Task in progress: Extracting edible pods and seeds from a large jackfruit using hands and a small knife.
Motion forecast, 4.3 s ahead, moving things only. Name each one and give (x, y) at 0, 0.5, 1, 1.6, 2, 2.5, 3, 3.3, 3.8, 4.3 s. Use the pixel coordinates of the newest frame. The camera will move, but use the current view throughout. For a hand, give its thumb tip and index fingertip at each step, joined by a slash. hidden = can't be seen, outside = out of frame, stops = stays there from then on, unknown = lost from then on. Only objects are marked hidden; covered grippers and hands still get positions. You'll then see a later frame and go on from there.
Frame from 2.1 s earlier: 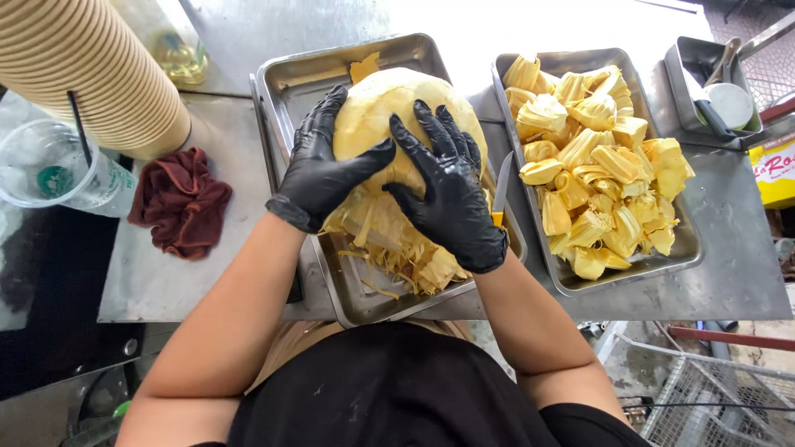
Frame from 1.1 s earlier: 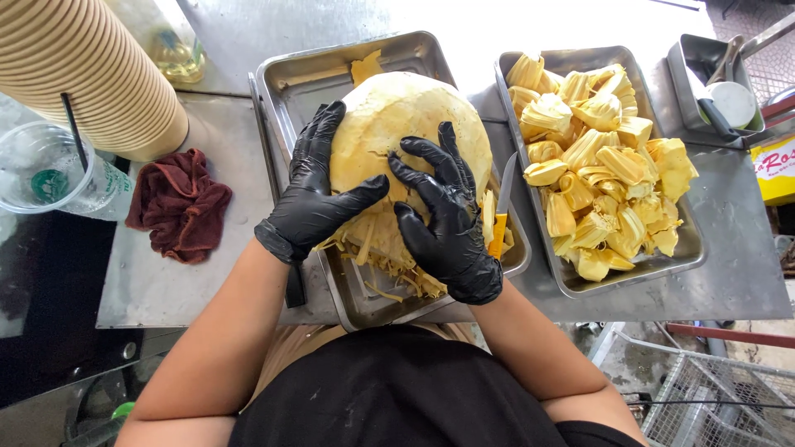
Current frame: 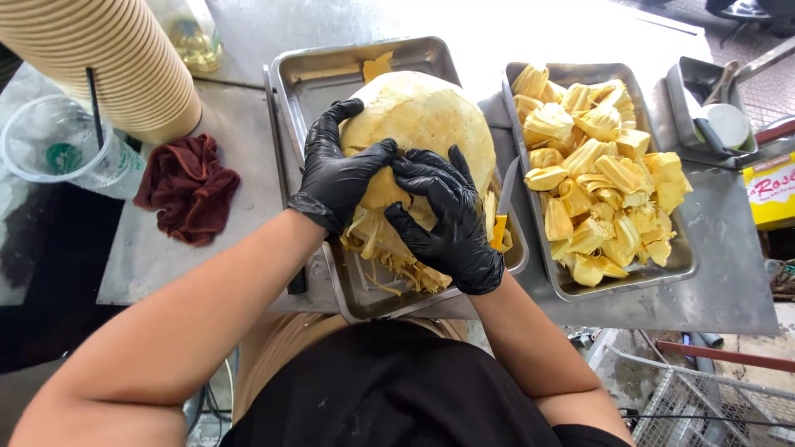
large peeled jackfruit: (412, 155) (407, 148) (419, 156) (405, 147) (403, 147) (402, 142) (396, 141) (394, 147) (435, 151) (388, 149)
fibrous jackfruit chunk: hidden hidden (415, 168) (409, 183) (401, 214) (385, 203) (350, 225) (324, 224) (485, 198) (664, 246)
left hand: (390, 147)/(363, 109) (385, 128)/(380, 104) (417, 193)/(417, 140) (420, 207)/(408, 159) (395, 226)/(393, 193) (396, 212)/(356, 191) (372, 226)/(331, 199) (355, 221)/(291, 186) (448, 199)/(422, 135) (310, 201)/(358, 171)
right hand: (389, 209)/(399, 182) (407, 191)/(414, 145) (414, 190)/(430, 127) (407, 203)/(418, 132) (408, 214)/(411, 143) (426, 188)/(426, 119) (422, 184)/(422, 111) (418, 182)/(421, 107) (433, 176)/(433, 119) (647, 231)/(687, 233)

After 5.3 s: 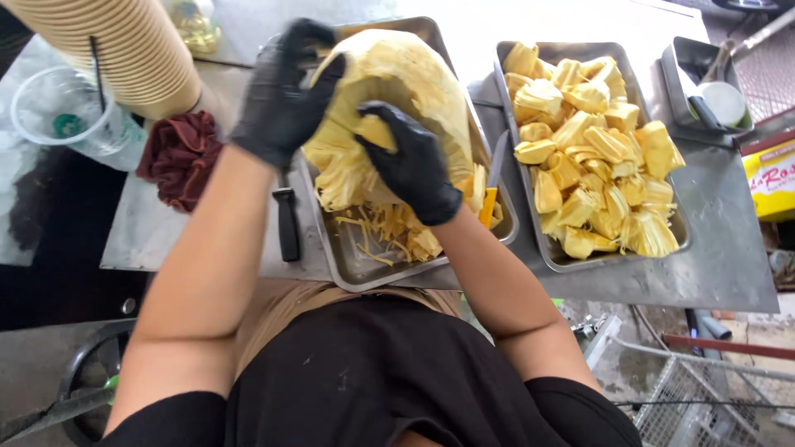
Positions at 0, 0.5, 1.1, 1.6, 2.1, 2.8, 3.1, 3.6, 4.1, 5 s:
large peeled jackfruit: (388, 114) (389, 116) (402, 114) (395, 111) (349, 100) (367, 101) (367, 137) (373, 144) (373, 130) (373, 127)
yellow jackfruit chunk: (376, 132) (614, 159) (664, 188) stops
left hand: (345, 73)/(333, 38) (342, 75)/(337, 40) (381, 107)/(374, 75) (404, 116)/(378, 43) (313, 60)/(297, 34) (392, 191)/(384, 198) (316, 44)/(337, 48) (374, 82)/(378, 51) (358, 41)/(367, 22) (319, 114)/(332, 82)
right hand: (358, 138)/(365, 107) (602, 163)/(660, 166) (609, 185)/(610, 171) (542, 153)/(563, 130) (418, 122)/(430, 94) (397, 85)/(382, 37) (380, 228)/(373, 151) (497, 168)/(500, 130) (422, 186)/(457, 120) (475, 226)/(506, 181)

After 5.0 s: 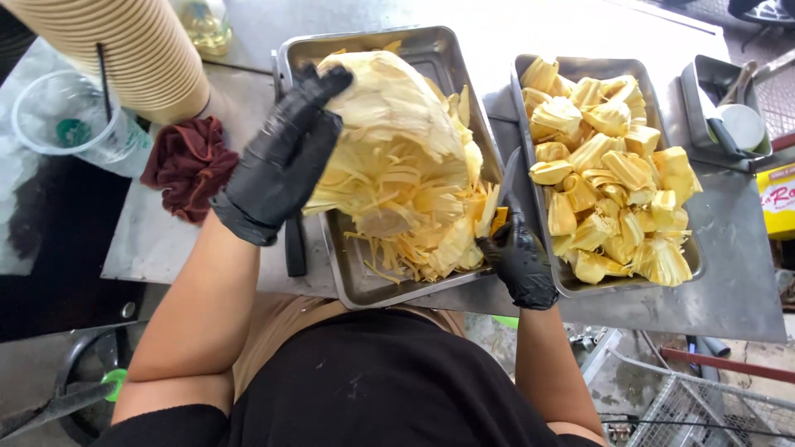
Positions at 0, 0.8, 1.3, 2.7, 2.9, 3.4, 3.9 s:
large peeled jackfruit: (383, 139) (374, 136) (374, 136) (365, 126) (366, 120) (365, 123) (359, 119)
small yellow-handled knife: (503, 205) (526, 190) (524, 172) (395, 155) (421, 156) (421, 141) (435, 101)
left hand: (329, 126)/(345, 94) (446, 256)/(429, 246) (438, 207)/(409, 160) (383, 202)/(381, 186) (382, 204)/(384, 187) stops
right hand: (478, 240)/(512, 197) (538, 214)/(539, 193) (523, 201)/(521, 188) (417, 202)/(402, 164) (439, 203)/(429, 172) (444, 190)/(425, 166) (428, 150)/(421, 126)

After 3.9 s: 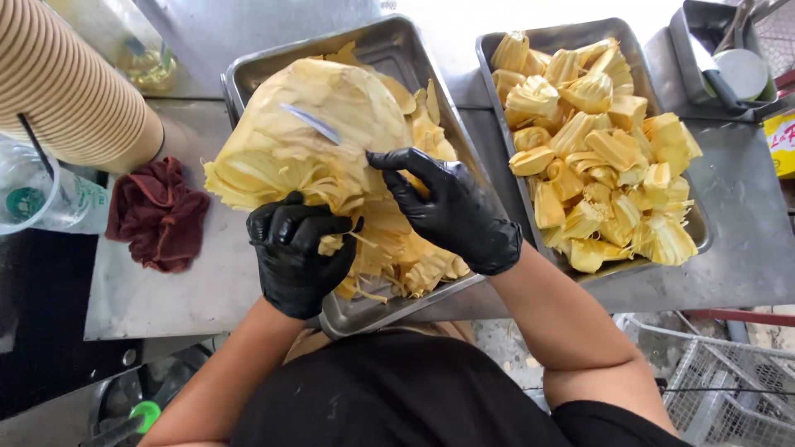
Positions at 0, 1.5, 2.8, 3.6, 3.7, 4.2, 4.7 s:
small yellow-handled knife: (360, 153) (378, 89) (459, 111) (359, 203) (386, 216) (378, 189) (384, 180)
right hand: (386, 180)/(372, 157) (400, 108)/(395, 99) (461, 134)/(457, 110) (392, 237)/(376, 207) (409, 246)/(398, 215) (398, 226)/(390, 202) (404, 210)/(396, 187)

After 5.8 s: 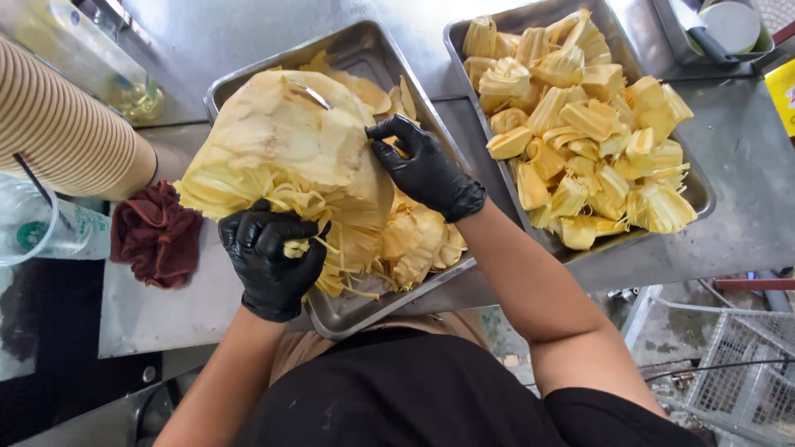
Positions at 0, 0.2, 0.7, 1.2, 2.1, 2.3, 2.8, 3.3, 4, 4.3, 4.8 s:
large peeled jackfruit: (288, 159) (291, 162) (288, 159) (293, 170) (305, 168) (307, 169) (296, 164) (294, 160) (290, 153) (289, 159) (293, 160)
small yellow-handled knife: (358, 127) (382, 148) (356, 96) (427, 133) (400, 199) (380, 228) (361, 207) (352, 202) (377, 187) (383, 189) (383, 161)
left hand: (314, 236)/(306, 228) (313, 236)/(306, 230) (315, 238)/(306, 232) (300, 239)/(248, 197) (243, 123)/(227, 100) (319, 212)/(225, 122) (327, 219)/(238, 151) (324, 219)/(240, 150) (321, 213)/(238, 146) (321, 218)/(235, 150) (317, 222)/(232, 154)
right hand: (376, 146)/(372, 134) (398, 165)/(393, 154) (371, 119)/(368, 107) (440, 150)/(431, 133) (407, 224)/(408, 182) (398, 252)/(396, 230) (376, 235)/(370, 212) (373, 233)/(363, 210) (391, 219)/(388, 198) (397, 212)/(394, 196) (392, 176)/(389, 163)

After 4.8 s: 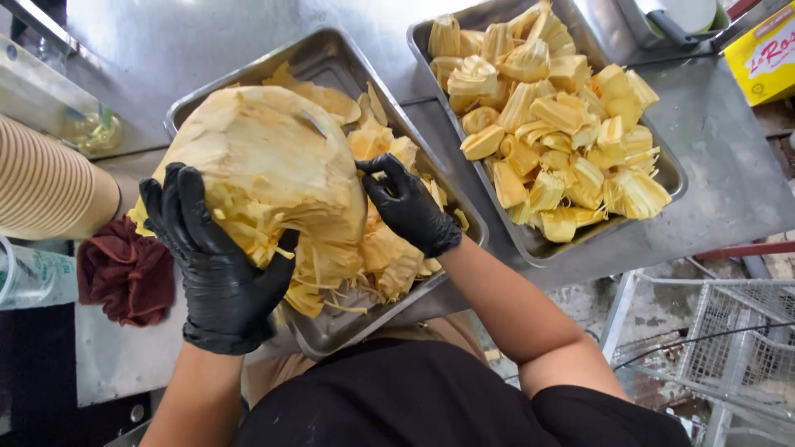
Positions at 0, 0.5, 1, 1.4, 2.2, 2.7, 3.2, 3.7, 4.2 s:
large peeled jackfruit: (258, 176) (260, 175) (259, 178) (269, 179) (271, 170) (314, 189) (321, 187) (313, 180) (317, 179)
small yellow-handled knife: (356, 166) (368, 168) (360, 149) (360, 144) (396, 140) (421, 208) (396, 234) (346, 217) (336, 203)
left hand: (292, 237)/(191, 178) (293, 238)/(196, 178) (295, 241)/(190, 181) (316, 247)/(209, 166) (213, 204)/(148, 170) (301, 196)/(236, 116) (307, 219)/(210, 172) (301, 220)/(193, 173) (304, 220)/(205, 170)
right hand: (368, 181)/(363, 168) (377, 178)/(371, 166) (362, 158)/(361, 158) (334, 176)/(351, 118) (393, 166)/(391, 137) (405, 229)/(400, 213) (424, 254)/(417, 231) (375, 239)/(353, 221) (368, 225)/(349, 209)

